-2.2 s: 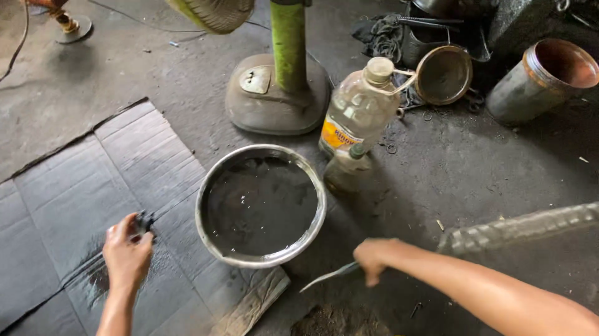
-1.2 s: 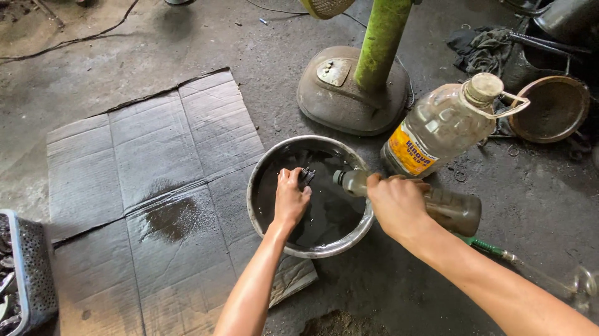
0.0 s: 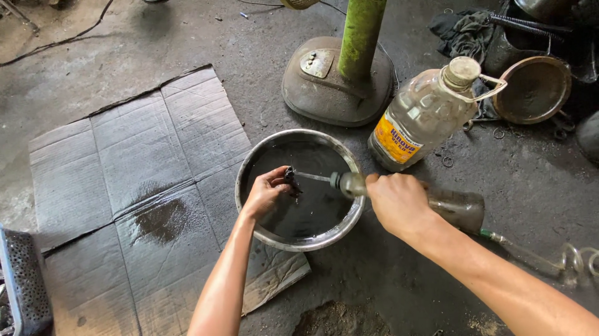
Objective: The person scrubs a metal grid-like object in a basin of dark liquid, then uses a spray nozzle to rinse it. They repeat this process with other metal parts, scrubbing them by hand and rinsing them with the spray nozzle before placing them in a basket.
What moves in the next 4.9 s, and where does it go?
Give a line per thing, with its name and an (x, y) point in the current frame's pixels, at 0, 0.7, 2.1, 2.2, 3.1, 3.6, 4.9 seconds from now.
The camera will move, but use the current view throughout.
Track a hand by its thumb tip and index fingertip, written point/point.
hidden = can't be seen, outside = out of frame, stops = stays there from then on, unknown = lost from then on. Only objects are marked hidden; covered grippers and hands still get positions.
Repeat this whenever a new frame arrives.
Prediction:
small dark metal part: (291, 181) (290, 183) (293, 162) (294, 171) (296, 174) (260, 158) (163, 212)
small plastic squeeze bottle with green cap: (414, 199) (412, 206) (385, 174) (386, 183) stops
green air spray gun with coiled hose: (483, 233) (483, 233) (483, 233) (483, 233) (440, 237) (396, 275) (33, 333)
left hand: (291, 191)/(289, 168) (288, 181)/(283, 170) (296, 176)/(294, 158) (292, 181)/(292, 164) (289, 185)/(291, 173) (258, 173)/(254, 150) (166, 225)/(162, 203)
right hand: (385, 192)/(383, 186) (384, 202)/(378, 192) (386, 197)/(400, 167) (398, 214)/(413, 180) (471, 234)/(467, 226) (422, 273)/(411, 264) (203, 263)/(216, 275)

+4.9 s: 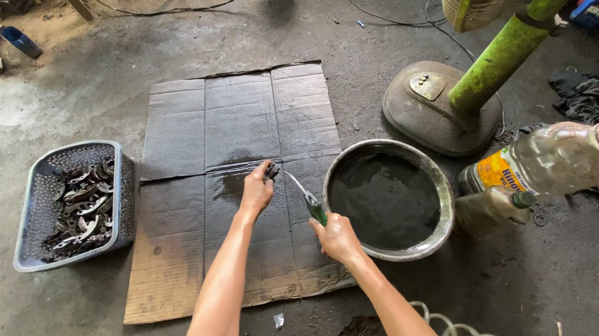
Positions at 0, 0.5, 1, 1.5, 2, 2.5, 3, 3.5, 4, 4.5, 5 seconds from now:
small dark metal part: (271, 172) (270, 175) (269, 180) (267, 182) (265, 185) (259, 181) (259, 178) (255, 190) hidden hidden hidden
small plastic squeeze bottle with green cap: (490, 210) (490, 210) (490, 210) (490, 210) (490, 210) (490, 210) (490, 210) (490, 210) (490, 210) (490, 210) (491, 196)
green air spray gun with coiled hose: (315, 209) (317, 210) (318, 216) (310, 220) (310, 215) (306, 216) (302, 216) (305, 231) (331, 271) (442, 266) (490, 263)
left hand: (270, 183)/(273, 164) (273, 185)/(276, 164) (266, 175)/(267, 172) (266, 177)/(262, 173) (257, 183)/(260, 176) (263, 186)/(255, 172) (265, 186)/(256, 171) (247, 188)/(252, 181) (63, 183)/(43, 172) (327, 196)/(324, 182) (412, 187)/(407, 175)
right hand: (311, 224)/(319, 239) (311, 224)/(319, 235) (314, 231)/(322, 242) (305, 233)/(313, 246) (310, 230)/(317, 244) (303, 231)/(313, 245) (302, 232)/(312, 243) (306, 246)/(316, 258) (333, 290)/(343, 288) (450, 288)/(462, 287) (473, 200)/(496, 204)

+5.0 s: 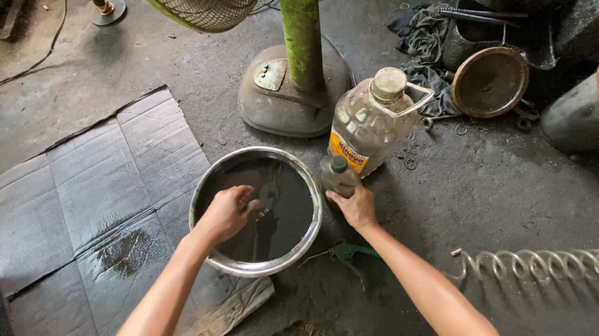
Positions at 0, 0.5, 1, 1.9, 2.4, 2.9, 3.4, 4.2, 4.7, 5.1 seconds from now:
small plastic squeeze bottle with green cap: (339, 179) (361, 210) (368, 214) (376, 217) (232, 199) (162, 245) (156, 266) (180, 242) (169, 238) (153, 237)
green air spray gun with coiled hose: (347, 253) (347, 253) (347, 253) (347, 253) (347, 253) (347, 253) (347, 253) (347, 253) (347, 253) (386, 258)
left hand: (257, 206)/(252, 193) (247, 186)/(261, 189) (253, 184)/(265, 185) (241, 184)/(261, 186) (236, 214)/(225, 175) (168, 240)/(173, 224) (160, 264)/(170, 238) (172, 273)/(157, 243) (175, 260)/(157, 230) (162, 262)/(134, 228)
right hand: (320, 192)/(344, 186) (341, 208)/(325, 195) (340, 212)/(333, 203) (352, 213)/(346, 205) (226, 197)/(228, 182) (264, 186)/(256, 188) (244, 185)/(249, 195) (236, 204)/(227, 202) (379, 251)/(369, 230) (399, 268)/(392, 246)

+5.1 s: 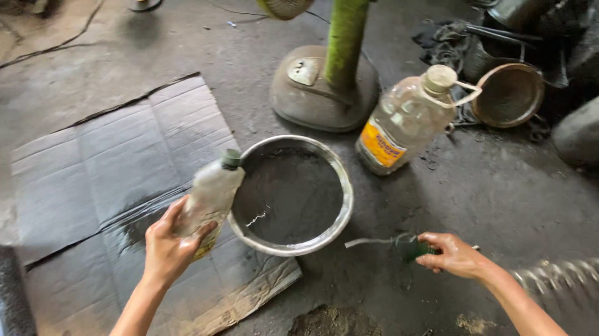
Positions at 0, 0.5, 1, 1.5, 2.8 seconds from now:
small plastic squeeze bottle with green cap: (208, 205) (206, 218) (200, 222) (191, 231) (369, 259)
green air spray gun with coiled hose: (414, 247) (307, 186) (301, 188) (291, 195) (305, 152)
left hand: (213, 229)/(191, 196) (213, 220)/(221, 201) (204, 218)/(214, 205) (198, 223)/(204, 202) (366, 275)/(365, 246)
right hand: (421, 262)/(415, 242) (301, 198)/(305, 199) (301, 202)/(302, 206) (298, 209)/(302, 197) (312, 167)/(307, 165)

